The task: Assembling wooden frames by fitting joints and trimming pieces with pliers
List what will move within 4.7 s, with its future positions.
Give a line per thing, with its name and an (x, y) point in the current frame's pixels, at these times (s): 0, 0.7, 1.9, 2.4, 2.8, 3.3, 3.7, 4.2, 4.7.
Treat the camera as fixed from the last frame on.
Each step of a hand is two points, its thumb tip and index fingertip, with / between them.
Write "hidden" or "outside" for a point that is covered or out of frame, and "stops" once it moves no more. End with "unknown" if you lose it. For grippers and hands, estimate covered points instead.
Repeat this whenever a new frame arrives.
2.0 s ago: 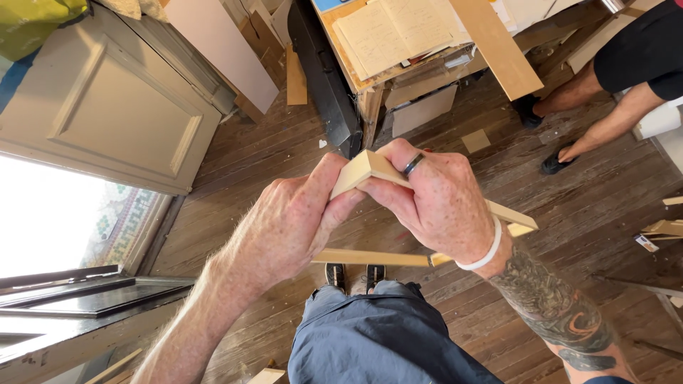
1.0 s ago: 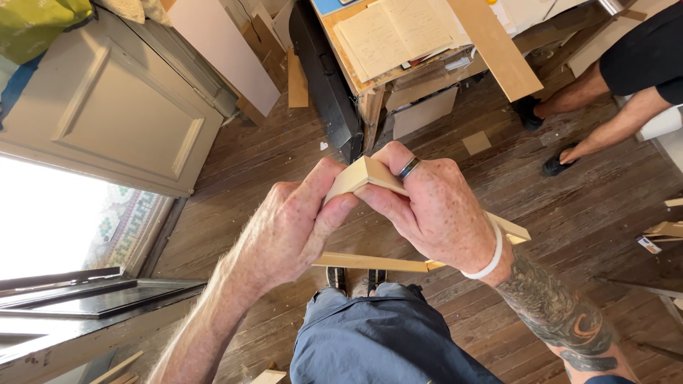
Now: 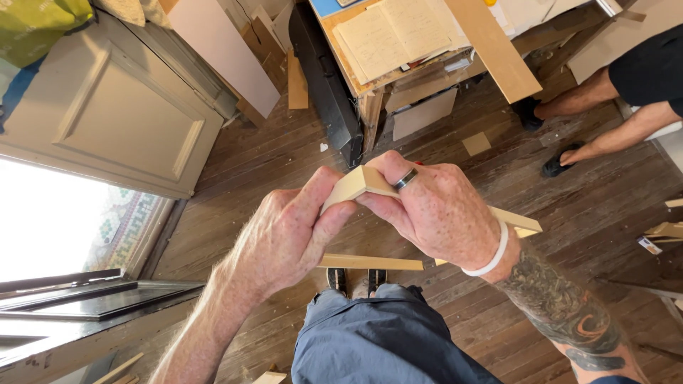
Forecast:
L-shaped wooden frame half: (333, 260) (306, 250) (324, 208) (221, 198) (202, 194) (195, 189) (210, 188) (255, 220) (288, 233)
L-shaped wooden frame half: (523, 223) (508, 215) (491, 143) (497, 97) (504, 113) (502, 108) (490, 105) (466, 144) (456, 256)
left hand: (348, 209)/(336, 205) (342, 201)/(328, 220) (355, 296)/(361, 274) (371, 316)/(339, 279) (371, 316)/(321, 282) (368, 304)/(321, 277) (363, 307)/(320, 279) (365, 280)/(355, 263) (337, 141)/(324, 150)
right hand: (366, 197)/(376, 177) (368, 184)/(369, 169) (377, 283)/(372, 238) (381, 300)/(417, 267) (379, 319)/(408, 267) (373, 307)/(404, 265) (374, 312)/(397, 272) (379, 272)/(379, 245) (353, 115)/(352, 135)

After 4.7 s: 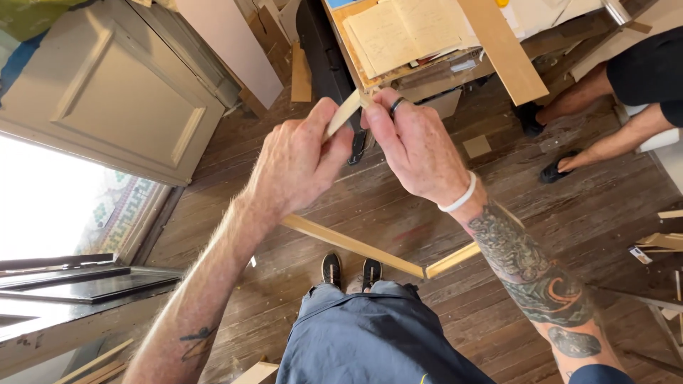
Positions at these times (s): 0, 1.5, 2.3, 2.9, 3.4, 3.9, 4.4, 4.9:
L-shaped wooden frame half: (297, 223) (261, 149) (263, 155) (263, 166) (257, 153) (265, 166) stops
L-shaped wooden frame half: (465, 253) (450, 243) (436, 226) (444, 234) (438, 234) (439, 241) (438, 248) (437, 250)
left hand: (350, 133)/(336, 141) (363, 67)/(342, 113) (372, 78)/(352, 117) (356, 113)/(348, 118) (363, 106)/(351, 115) (357, 88)/(342, 131) (345, 93)/(341, 120) (339, 100)/(338, 125)
right hand: (370, 107)/(366, 127) (371, 108)/(373, 130) (368, 114)/(378, 122) (359, 113)/(371, 120) (351, 111)/(365, 123) (345, 118)/(362, 122) (342, 116)/(362, 132) (338, 117)/(359, 135)

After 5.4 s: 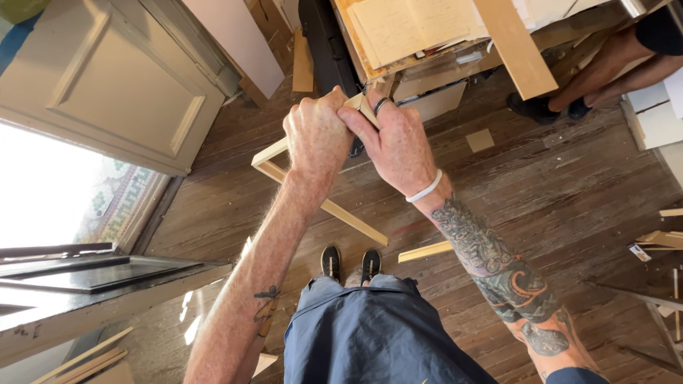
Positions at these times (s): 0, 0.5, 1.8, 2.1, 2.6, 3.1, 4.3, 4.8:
L-shaped wooden frame half: (267, 167) (270, 169) (274, 170) (275, 169) (298, 176) (282, 172) (330, 48) (295, 75)
L-shaped wooden frame half: (440, 247) (444, 255) (487, 206) (483, 210) (461, 185) (472, 230) (516, 121) (468, 41)
left hand: (342, 93)/(343, 117) (342, 106)/(343, 115) (340, 106)/(342, 115) (338, 103)/(341, 112) (344, 119)/(345, 128) (350, 108)/(342, 134) (256, 78)/(238, 72) (321, 74)/(330, 53)
right hand: (344, 107)/(367, 126) (347, 105)/(360, 121) (342, 104)/(371, 117) (342, 102)/(369, 117) (327, 145)/(358, 157) (403, 134)/(427, 148) (463, 45)/(464, 39) outside

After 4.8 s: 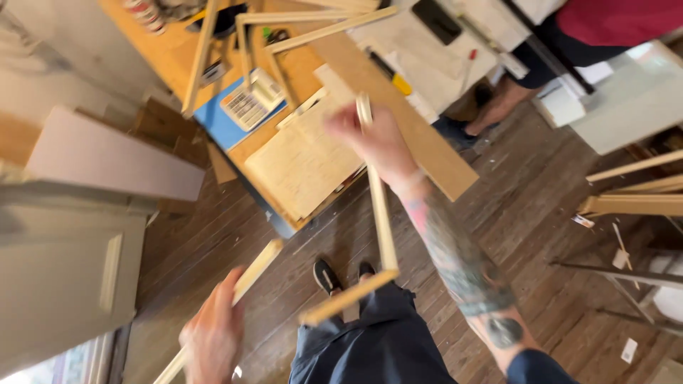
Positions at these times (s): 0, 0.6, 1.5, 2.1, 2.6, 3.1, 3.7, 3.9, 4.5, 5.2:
L-shaped wooden frame half: (208, 325) (241, 310) outside (211, 382) (273, 282) (260, 283) (255, 280) (255, 273) (181, 361) (248, 255)
L-shaped wooden frame half: (385, 235) (302, 192) (323, 165) (304, 158) stops
left hand: (239, 298)/(241, 272) (244, 310)/(241, 292) (274, 327)/(255, 309) (266, 309)/(267, 300) (268, 297)/(267, 288) (255, 297)/(256, 291) (249, 294)/(253, 288) (247, 291)/(249, 284) (242, 291)/(241, 283) (244, 266)/(247, 266)
right hand: (323, 124)/(331, 121) (331, 78)/(331, 91) (344, 66)/(363, 65) (279, 277)/(275, 266) (411, 290)/(413, 281) (405, 277)/(406, 270) (408, 280)/(410, 273) (410, 280)/(412, 272) (411, 276)/(412, 268) (420, 261)/(420, 254)

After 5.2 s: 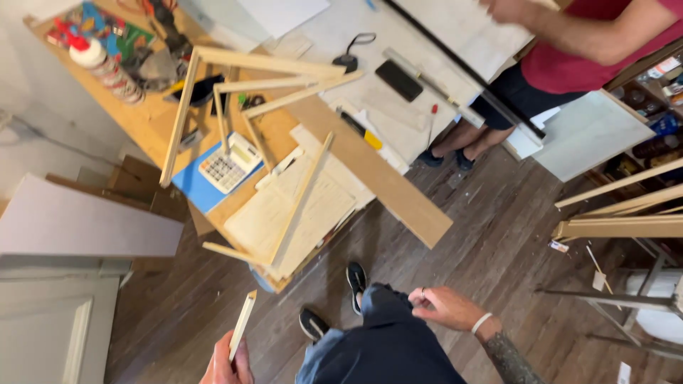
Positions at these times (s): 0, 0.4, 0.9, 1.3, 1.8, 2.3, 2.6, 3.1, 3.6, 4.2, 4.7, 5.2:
L-shaped wooden frame half: (241, 325) (287, 295) (310, 309) (297, 329) (283, 341) outside outside outside outside outside outside outside
red and black pliers: hidden hidden hidden hidden (490, 87) (482, 116) (426, 254) outside outside outside outside outside
left hand: (237, 338)/(241, 338) (287, 306)/(286, 308) (313, 321)/(303, 320) (300, 339)/(296, 337) (287, 353)/(281, 351) (373, 332)/(342, 333) (349, 377)/outside outside outside outside outside outside
right hand: (413, 313)/(413, 306) (436, 272)/(426, 263) (458, 276)/(450, 271) (452, 290)/(449, 288) (505, 100)/(458, 93) (471, 133)/(460, 125) (432, 271)/(423, 285) outside outside outside outside outside

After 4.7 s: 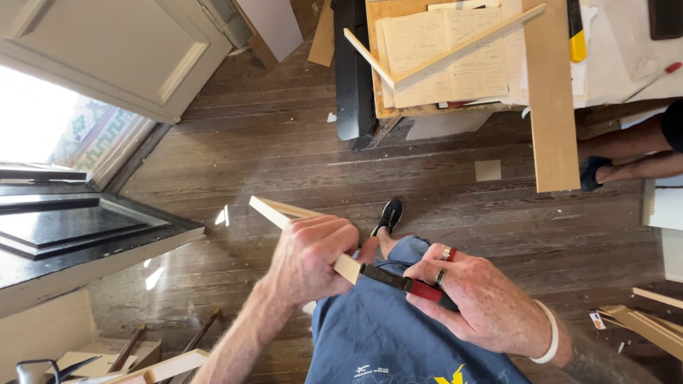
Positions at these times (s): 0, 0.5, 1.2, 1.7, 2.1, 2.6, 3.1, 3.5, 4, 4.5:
L-shaped wooden frame half: (272, 213) (265, 214) (268, 209) (264, 214) (267, 208) (285, 210) (287, 204) (288, 214) (275, 190) (284, 202)
red and black pliers: (411, 286) (413, 307) (400, 309) (403, 310) (403, 315) (404, 306) (409, 304) (412, 292) (411, 297) (409, 286)
left hand: (369, 238)/(337, 262) (382, 249)/(345, 280) (389, 249)/(344, 278) (381, 247)/(347, 279) (380, 245)/(349, 277) (383, 239)/(353, 271) (387, 235)/(359, 266) (394, 233)/(372, 260) (387, 232)/(360, 262) (389, 226)/(364, 253)
right hand: (410, 299)/(406, 284) (411, 320)/(405, 301) (387, 319)/(404, 328) (389, 319)/(410, 327) (388, 325)/(407, 336) (391, 315)/(410, 326) (395, 316)/(409, 328) (401, 299)/(416, 310) (403, 310)/(410, 320) (402, 297)/(408, 309)

